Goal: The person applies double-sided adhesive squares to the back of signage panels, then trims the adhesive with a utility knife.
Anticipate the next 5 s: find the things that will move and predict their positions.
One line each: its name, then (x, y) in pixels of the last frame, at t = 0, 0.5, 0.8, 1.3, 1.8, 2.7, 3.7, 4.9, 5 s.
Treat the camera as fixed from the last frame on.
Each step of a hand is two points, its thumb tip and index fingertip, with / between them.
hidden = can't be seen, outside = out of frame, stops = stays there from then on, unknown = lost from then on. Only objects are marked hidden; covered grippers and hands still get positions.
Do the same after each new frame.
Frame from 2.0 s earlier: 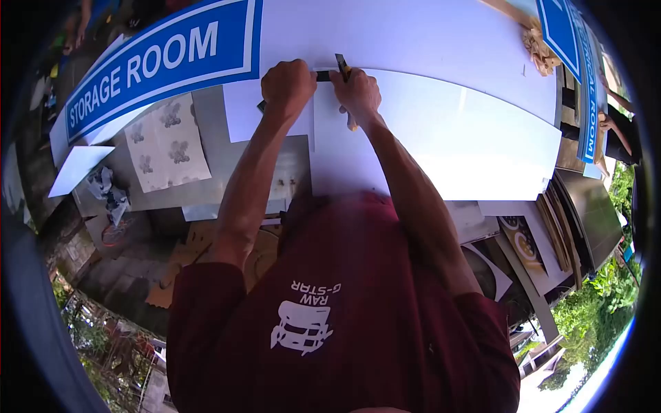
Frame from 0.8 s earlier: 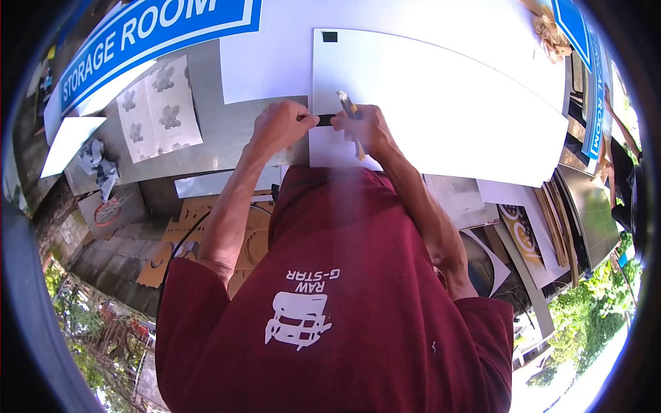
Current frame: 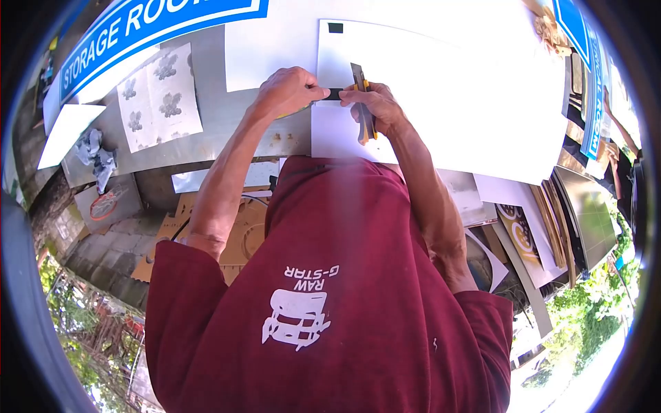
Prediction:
yellow and black utility knife: (364, 101) (350, 91) (352, 90) (345, 89) (347, 87) (327, 113) (366, 124) (457, 56) (456, 55)
roll of dark green double-sided tape: (302, 99) (282, 104) (279, 106) (279, 105) (279, 106) (291, 96) (308, 108) (392, 40) (389, 39)
left hand: (327, 95)/(311, 100) (324, 96)/(311, 94) (322, 95)/(309, 96) (321, 98)/(309, 96) (319, 100)/(308, 96) (317, 93)/(304, 92) (329, 118)/(327, 109) (431, 43)/(421, 40) (425, 42)/(416, 39)
right hand: (342, 94)/(344, 94) (337, 100)/(347, 101) (338, 100)/(347, 102) (333, 98)/(347, 98) (333, 96)/(348, 94) (324, 121)/(330, 125) (343, 116)/(342, 115) (445, 51)/(447, 59) (443, 51)/(446, 58)

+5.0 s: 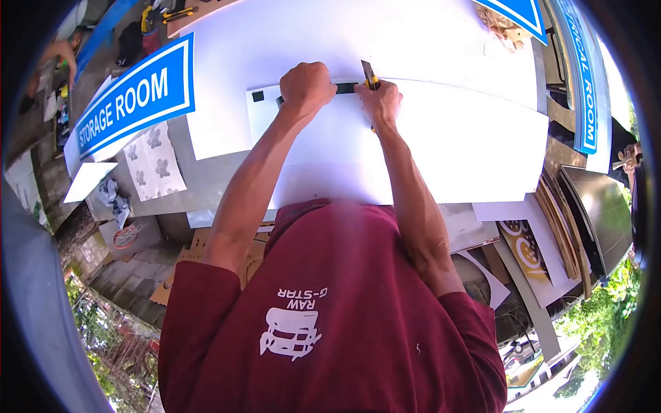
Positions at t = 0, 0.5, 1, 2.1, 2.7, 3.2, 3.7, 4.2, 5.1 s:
yellow and black utility knife: (373, 87) (374, 85) (373, 84) (357, 97) (373, 99) (371, 130) (386, 166) (374, 150) (373, 147)
roll of dark green double-sided tape: (292, 98) (298, 97) (299, 96) (298, 96) (299, 99) (300, 144) (322, 176) (309, 154) (309, 157)
left hand: (328, 88)/(321, 88) (332, 85)/(325, 85) (334, 84)/(326, 84) (334, 84)/(326, 83) (321, 86)/(313, 83) (320, 144)/(319, 139) (343, 165)/(338, 159) (340, 153)/(334, 149) (339, 154)/(334, 152)
right hand: (356, 88)/(364, 93) (359, 86)/(368, 91) (358, 86)/(370, 89) (356, 100)/(362, 108) (362, 98)/(374, 108) (348, 117)/(351, 120) (364, 162)/(366, 164) (360, 152)/(367, 154) (359, 153)/(374, 152)

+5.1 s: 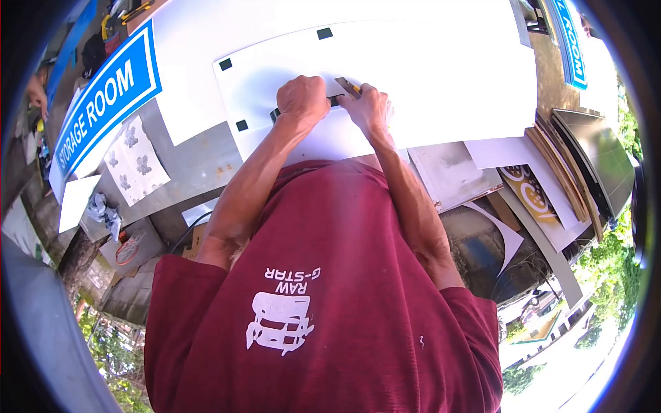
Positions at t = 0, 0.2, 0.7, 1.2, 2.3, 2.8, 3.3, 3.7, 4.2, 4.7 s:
yellow and black utility knife: (355, 92) (354, 92) (362, 113) (343, 111) (368, 105) (439, 80) (472, 47) (458, 30) stops
roll of dark green double-sided tape: (288, 112) (289, 112) (289, 112) (289, 114) (291, 118) (376, 82) (411, 38) (400, 32) stops
left hand: (320, 103)/(314, 102) (320, 103)/(314, 101) (326, 105)/(316, 102) (323, 104)/(315, 101) (312, 114)/(310, 114) (402, 80)/(391, 75) (431, 36)/(423, 37) (429, 26)/(421, 29) stops
right hand: (342, 99)/(357, 97) (340, 98)/(358, 98) (349, 113)/(361, 110) (339, 116)/(350, 117) (349, 81)/(353, 95) (417, 77)/(418, 81) (455, 37)/(455, 41) (447, 30)/(452, 32) (445, 29)/(452, 34) (443, 31)/(456, 37)

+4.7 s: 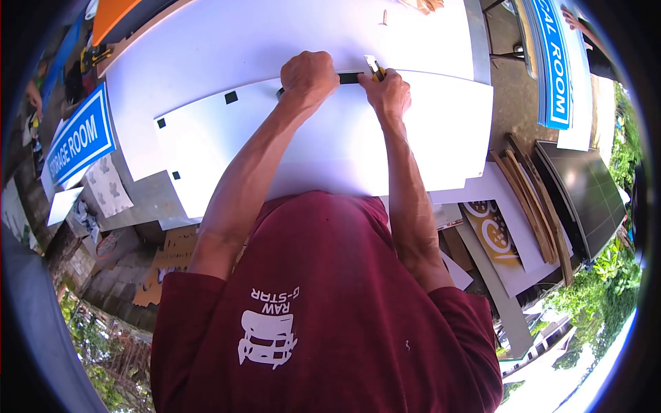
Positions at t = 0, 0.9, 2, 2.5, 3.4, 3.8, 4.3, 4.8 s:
yellow and black utility knife: (379, 74) (368, 101) (371, 73) (362, 132) (378, 147) (372, 146) (373, 139) (381, 160)
roll of dark green double-sided tape: (293, 91) (294, 91) (290, 109) (287, 142) (300, 157) stops
left hand: (330, 75)/(322, 79) (331, 77)/(324, 77) (311, 99)/(302, 98) (313, 137)/(307, 130) (333, 149)/(328, 148) (333, 150)/(329, 148) (332, 153)/(327, 151) (334, 156)/(329, 154)
right hand: (359, 78)/(377, 83) (360, 94)/(371, 104) (352, 75)/(376, 90) (338, 129)/(340, 128) (362, 148)/(370, 152) (361, 148)/(369, 143) (360, 147)/(374, 142) (362, 170)/(383, 165)

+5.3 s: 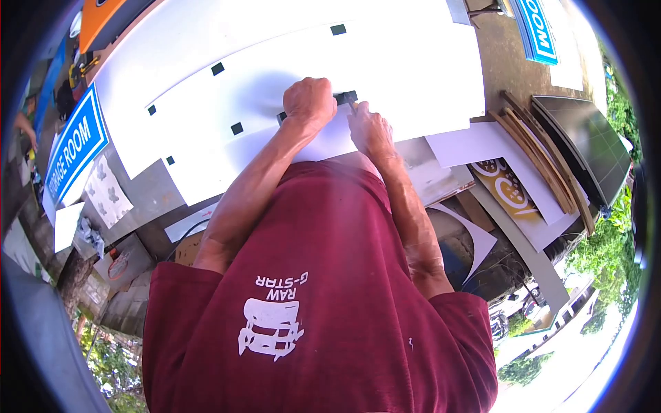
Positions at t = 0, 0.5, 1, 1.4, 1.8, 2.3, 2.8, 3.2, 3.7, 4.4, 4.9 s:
yellow and black utility knife: (356, 109) (375, 109) (370, 90) (458, 75) (484, 65) (483, 67) (478, 52) (479, 43) (455, 38) stops
roll of dark green double-sided tape: (292, 115) (296, 108) (260, 133) (276, 115) (350, 69) (386, 50) (431, 32) (431, 28) (401, 30) stops
long white signage panel: (299, 100) (299, 100) (299, 100) (299, 98) (296, 96) (286, 97) (275, 100) stops
left hand: (330, 100)/(320, 100) (313, 100)/(308, 102) (281, 128)/(278, 127) (295, 105)/(291, 104) (369, 62)/(360, 61) (410, 51)/(400, 49) (451, 33)/(441, 30) (448, 24)/(440, 24) (431, 28)/(423, 27) stops
right hand: (351, 117)/(362, 115) (359, 110)/(373, 114) (344, 96)/(366, 101) (449, 61)/(462, 62) (470, 59)/(477, 60) (471, 59)/(473, 63) (462, 37)/(458, 38) (461, 28)/(463, 32) (444, 35)/(449, 39) (443, 33)/(451, 39) (442, 38)/(456, 43)

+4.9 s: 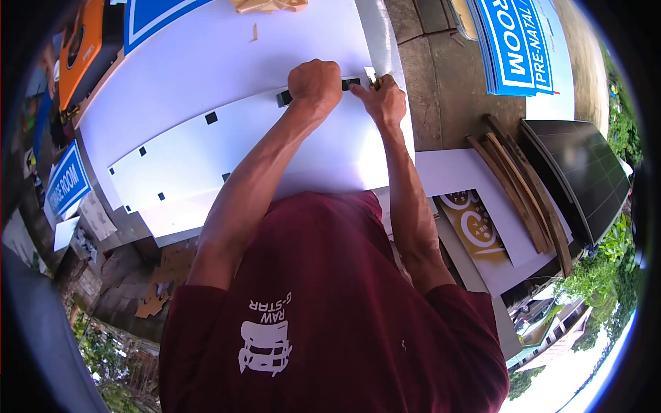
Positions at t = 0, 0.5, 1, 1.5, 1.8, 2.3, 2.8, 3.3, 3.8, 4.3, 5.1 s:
yellow and black utility knife: (375, 83) (375, 105) (356, 98) (377, 85) (370, 71) (359, 151) (393, 151) (382, 139) (378, 140) (391, 149) (385, 154)
roll of dark green double-sided tape: (292, 96) (291, 93) (290, 94) (296, 99) (278, 135) (292, 147) (312, 155) (302, 151) (303, 151) stops
left hand: (330, 86)/(325, 84) (334, 83)/(323, 81) (332, 80)/(323, 78) (320, 88)/(306, 86) (298, 124)/(290, 121) (314, 147)/(311, 141) (336, 146)/(329, 143) (342, 150)/(333, 145) (341, 151)/(339, 146) (341, 152)/(339, 149) (346, 157)/(337, 151)
right hand: (351, 89)/(376, 88) (371, 86)/(382, 93) (350, 91)/(362, 96) (358, 86)/(382, 95) (347, 78)/(375, 88) (333, 140)/(335, 140) (369, 143)/(371, 143) (364, 145)/(371, 142) (364, 145)/(373, 137) (369, 146)/(386, 149) (359, 162)/(392, 153)

